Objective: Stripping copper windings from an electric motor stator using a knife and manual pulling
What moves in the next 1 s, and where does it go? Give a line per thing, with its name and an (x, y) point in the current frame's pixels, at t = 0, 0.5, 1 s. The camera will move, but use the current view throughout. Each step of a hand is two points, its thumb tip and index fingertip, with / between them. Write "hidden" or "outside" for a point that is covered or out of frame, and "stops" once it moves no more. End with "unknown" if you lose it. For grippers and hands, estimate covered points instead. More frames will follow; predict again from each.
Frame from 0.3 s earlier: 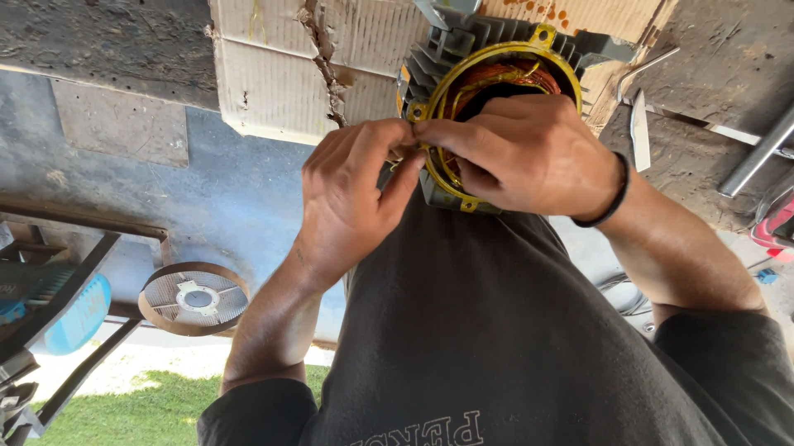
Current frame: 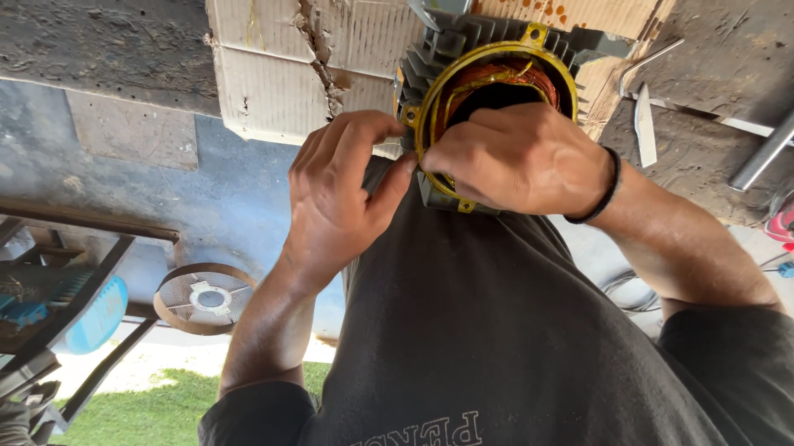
thin yellowish winding strand: (419, 161) (418, 170) (438, 161)
left hand: (408, 151)/(398, 132) (424, 173)/(408, 153) (424, 155)/(422, 156)
right hand: (446, 152)/(429, 154) (452, 160)/(435, 138) (467, 148)/(452, 162)

